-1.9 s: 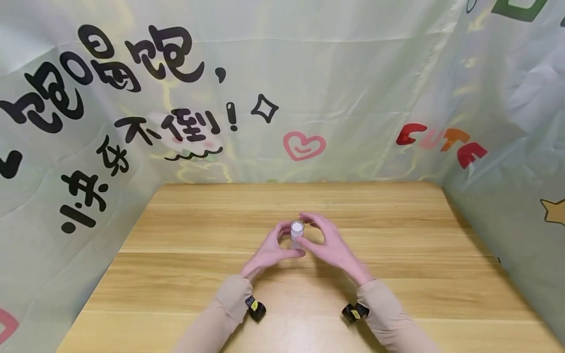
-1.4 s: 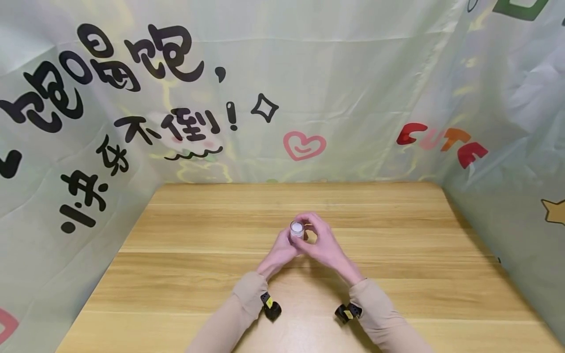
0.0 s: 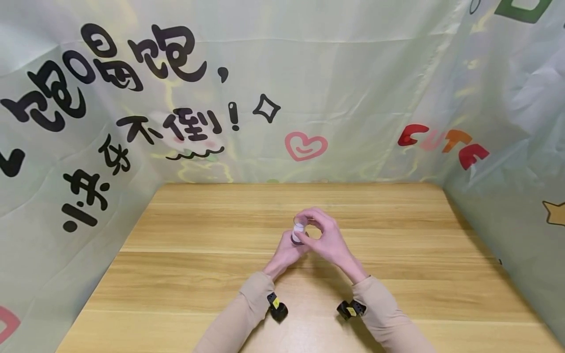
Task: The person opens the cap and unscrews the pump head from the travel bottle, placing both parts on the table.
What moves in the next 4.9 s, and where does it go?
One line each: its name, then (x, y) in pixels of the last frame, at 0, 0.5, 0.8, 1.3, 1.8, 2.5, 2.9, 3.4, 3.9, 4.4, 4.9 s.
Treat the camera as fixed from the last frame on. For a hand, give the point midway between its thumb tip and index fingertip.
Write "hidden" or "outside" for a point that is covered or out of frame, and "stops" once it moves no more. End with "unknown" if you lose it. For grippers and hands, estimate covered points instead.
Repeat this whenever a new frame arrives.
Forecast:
clear plastic cap: (300, 224) (307, 216) (316, 215) (339, 217) (353, 225) (362, 237) (363, 242) stops
right hand: (301, 227) (307, 220) (317, 218) (340, 221) (354, 228) (365, 239) (367, 243) (368, 244) (340, 234) (300, 237) (299, 234)

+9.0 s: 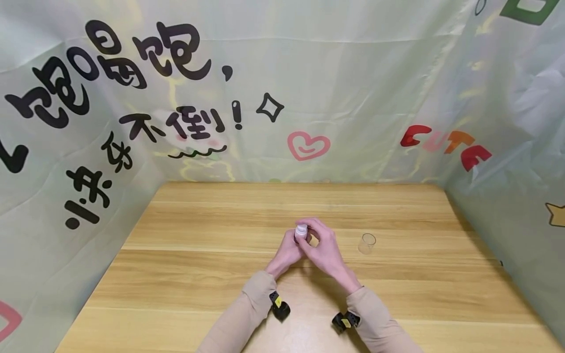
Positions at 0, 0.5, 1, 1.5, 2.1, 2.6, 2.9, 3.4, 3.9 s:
white pump head: (301, 231) (301, 231) (301, 230) (320, 221) (330, 229) (332, 235) stops
right hand: (301, 233) (302, 233) (300, 229) (319, 220) (330, 228) (333, 234) (333, 239) (334, 246) (332, 246)

